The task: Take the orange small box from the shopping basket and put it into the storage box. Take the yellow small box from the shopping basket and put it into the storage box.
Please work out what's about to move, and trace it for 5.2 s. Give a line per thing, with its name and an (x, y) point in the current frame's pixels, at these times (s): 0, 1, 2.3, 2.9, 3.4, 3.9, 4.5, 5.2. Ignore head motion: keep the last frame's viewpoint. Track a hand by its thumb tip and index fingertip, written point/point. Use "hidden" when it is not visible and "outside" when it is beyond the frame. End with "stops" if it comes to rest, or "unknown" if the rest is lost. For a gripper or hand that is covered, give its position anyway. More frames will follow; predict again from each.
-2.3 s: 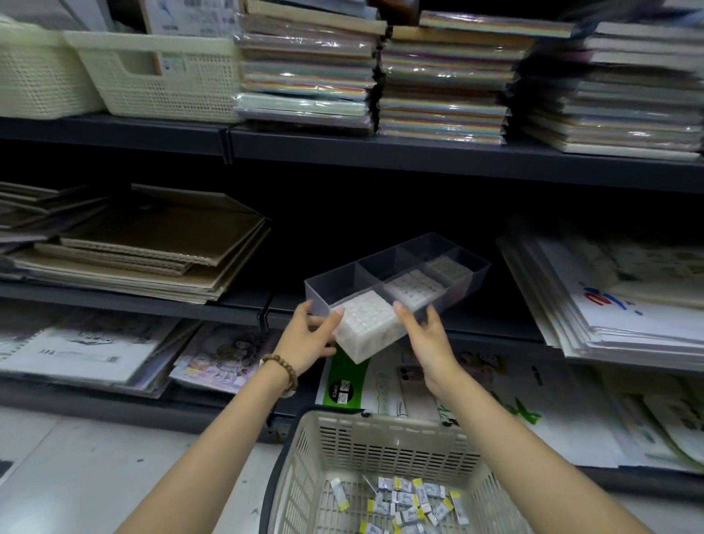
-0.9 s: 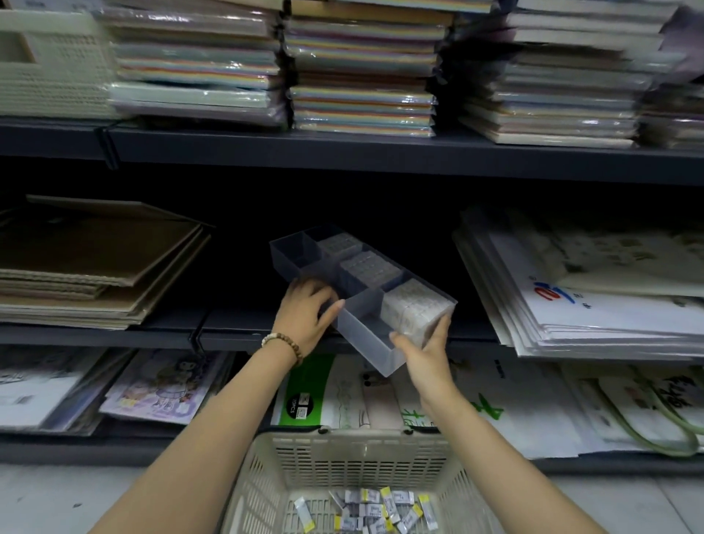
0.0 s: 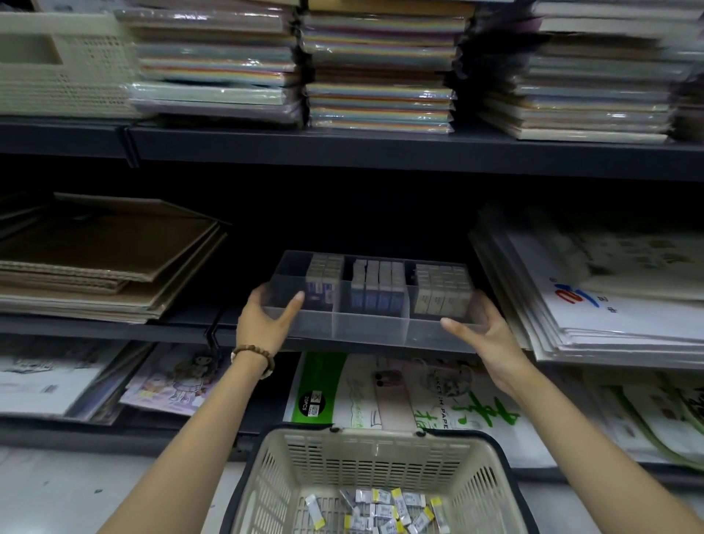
bunch of small white-and-yellow boxes: hidden outside (349, 531) (333, 520) (334, 515) (331, 517) (351, 525) (328, 519)
left hand: (301, 296)/(269, 284) outside/(345, 532) (357, 524)/(355, 529) (342, 508)/(342, 521) (352, 531)/(352, 523) (349, 514)/(342, 531) (365, 525)/(366, 533) (339, 511)/(343, 521)
right hand: (441, 322)/(465, 287) outside/(420, 533) outside/(362, 524) (378, 514)/(374, 500) (385, 500)/(375, 492) (378, 518)/(376, 512) (373, 514)/(365, 505) outside

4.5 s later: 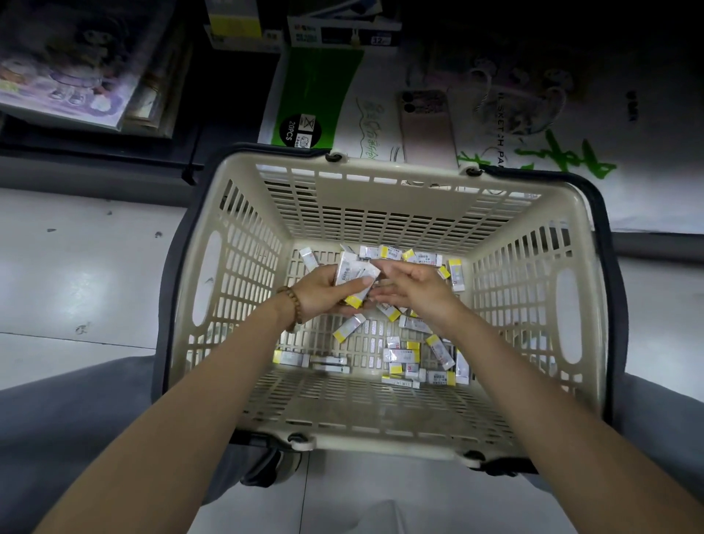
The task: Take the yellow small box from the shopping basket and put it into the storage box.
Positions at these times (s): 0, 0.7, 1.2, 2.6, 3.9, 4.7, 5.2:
bunch of small white-and-yellow boxes: (354, 277) (325, 270) (335, 274) outside hidden outside outside
left hand: (373, 278)/(371, 286) (339, 263)/(343, 273) (346, 278)/(341, 288) unknown
right hand: (383, 268)/(372, 259) (382, 295)/(387, 295) (365, 259)/(362, 268) unknown

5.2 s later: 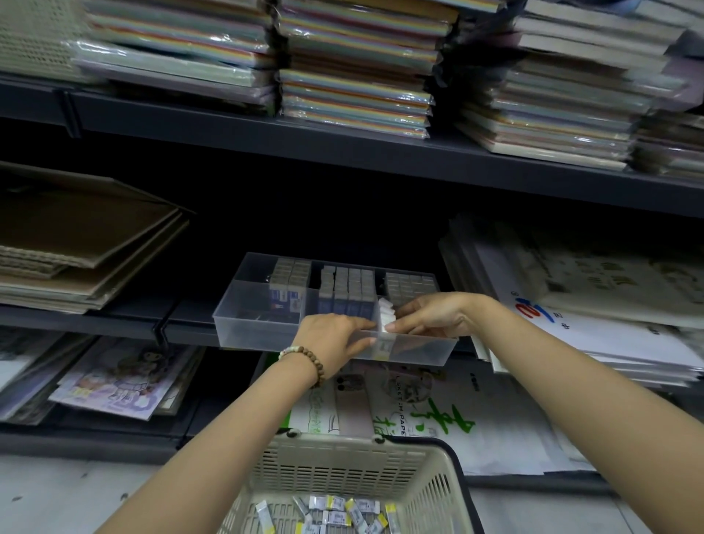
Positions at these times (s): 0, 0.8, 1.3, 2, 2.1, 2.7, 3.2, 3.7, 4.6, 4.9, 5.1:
bunch of small white-and-yellow boxes: hidden outside outside outside outside outside outside outside (299, 485) (313, 409) (333, 364)
small white-and-yellow box: hidden hidden hidden hidden hidden hidden outside outside (388, 436) (406, 376) (421, 320)
left hand: (376, 331)/(377, 312) (352, 380)/(352, 355) outside outside outside (318, 520)/outside outside outside (328, 433)/(320, 433) (335, 374)/(329, 371) (348, 341)/(343, 341)
right hand: (382, 330)/(393, 318) (409, 368)/(405, 349) outside outside outside outside outside outside (385, 396)/(361, 409) (404, 345)/(396, 341) (422, 302)/(413, 298)

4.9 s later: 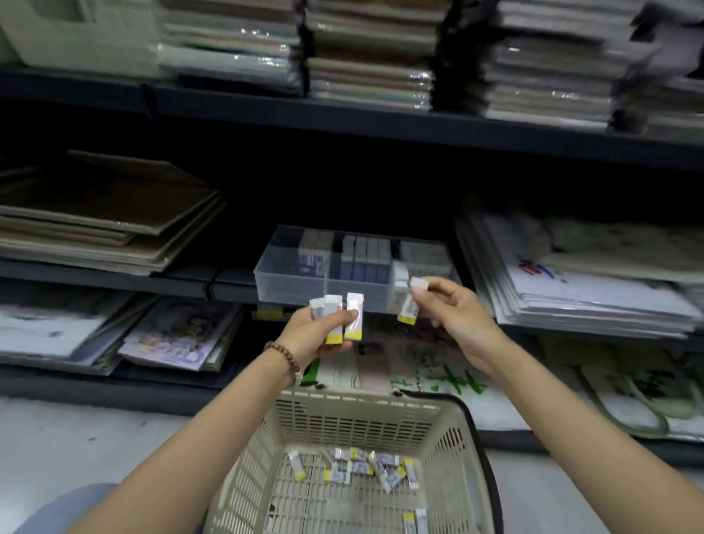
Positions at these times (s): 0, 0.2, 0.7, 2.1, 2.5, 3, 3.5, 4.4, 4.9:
bunch of small white-and-yellow boxes: (339, 316) (351, 292) (368, 278) (368, 274) (375, 277) (374, 281) (393, 272) (414, 278) (413, 278)
small white-and-yellow box: (412, 301) (427, 263) (418, 256) (404, 278) hidden hidden hidden hidden hidden
left hand: (356, 313)/(351, 312) (367, 287)/(363, 288) (383, 273)/(379, 282) (384, 272)/(375, 273) (393, 268)/(389, 273) (395, 277)/(398, 279) (411, 265)/(418, 272) (402, 276)/(391, 268) (402, 278)/(392, 271)
right hand: (413, 286)/(407, 284) (430, 255)/(423, 252) (417, 253)/(416, 245) (399, 275)/(402, 274) (402, 245)/(393, 250) (387, 265)/(383, 265) (401, 255)/(382, 267) (407, 277)/(420, 256) (406, 273)/(413, 281)

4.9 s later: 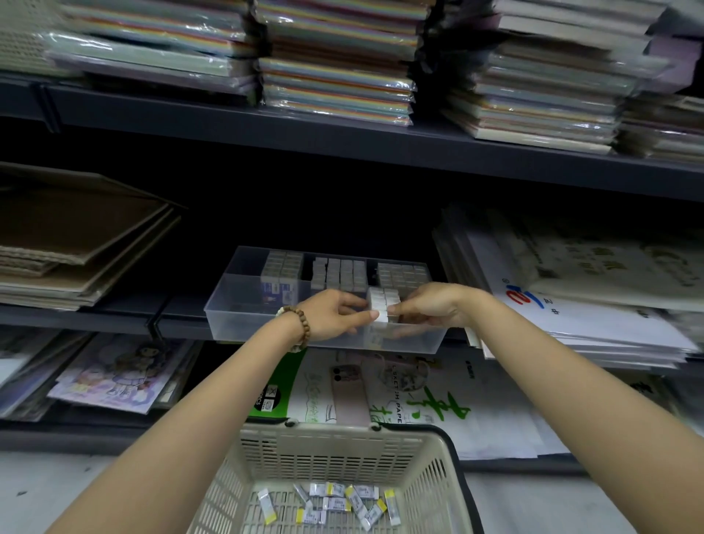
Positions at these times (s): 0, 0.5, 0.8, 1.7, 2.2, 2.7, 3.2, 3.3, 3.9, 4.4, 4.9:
few small white-and-yellow boxes: hidden hidden hidden outside outside outside (341, 454) (349, 425) (407, 300) (402, 300) (392, 324)
bunch of small white-and-yellow boxes: hidden hidden hidden outside outside outside (295, 445) (298, 418) (323, 325) (323, 312) (323, 315)
left hand: (379, 314)/(368, 300) (375, 316)/(365, 296) (348, 354)/(351, 327) outside outside outside (330, 443)/(322, 459) (337, 420)/(332, 433) (353, 308)/(360, 326) (350, 295)/(355, 310) (351, 298)/(356, 312)
right hand: (384, 306)/(392, 312) (388, 301)/(399, 302) (423, 315)/(416, 307) outside outside outside (331, 470)/(328, 463) (342, 443)/(337, 430) (422, 305)/(419, 292) (409, 292)/(403, 280) (396, 315)/(402, 316)

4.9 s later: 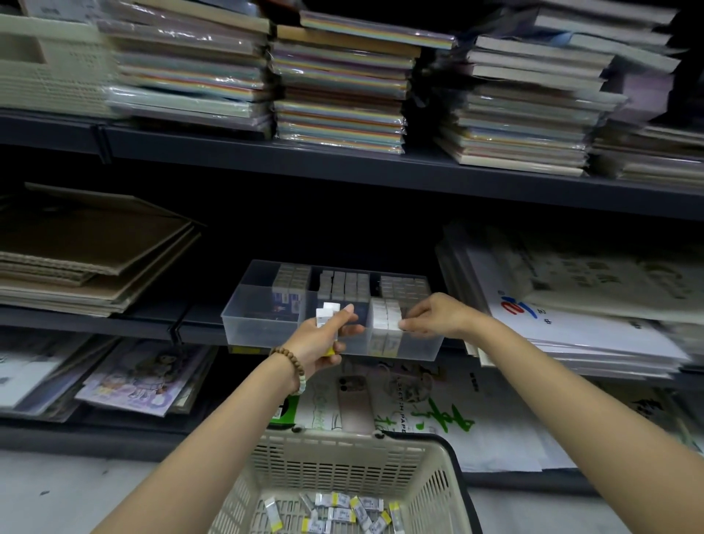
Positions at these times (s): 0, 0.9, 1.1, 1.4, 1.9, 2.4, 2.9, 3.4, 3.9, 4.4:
bunch of small white-and-yellow boxes: (328, 322) (309, 485) (292, 523) outside (303, 513) (299, 524) (295, 533) (284, 533) (273, 530) (290, 493)
small white-and-yellow box: hidden hidden hidden hidden hidden hidden (324, 524) (318, 524) outside (320, 479)
left hand: (353, 306)/(358, 319) (325, 476)/(323, 490) (310, 511)/(304, 524) (309, 510)/outside (318, 510)/(308, 517) (313, 511)/(315, 521) (308, 526)/(311, 528) (300, 525)/(300, 527) (289, 519)/(286, 519) (304, 468)/(312, 474)
right hand: (396, 323)/(402, 324) (382, 504)/(394, 510) (367, 522)/(380, 510) (358, 517)/(370, 508) (345, 521)/(352, 524) (323, 528)/(329, 519) (356, 526)/(368, 520) (318, 514)/(318, 511) outside (323, 482)/(328, 482)

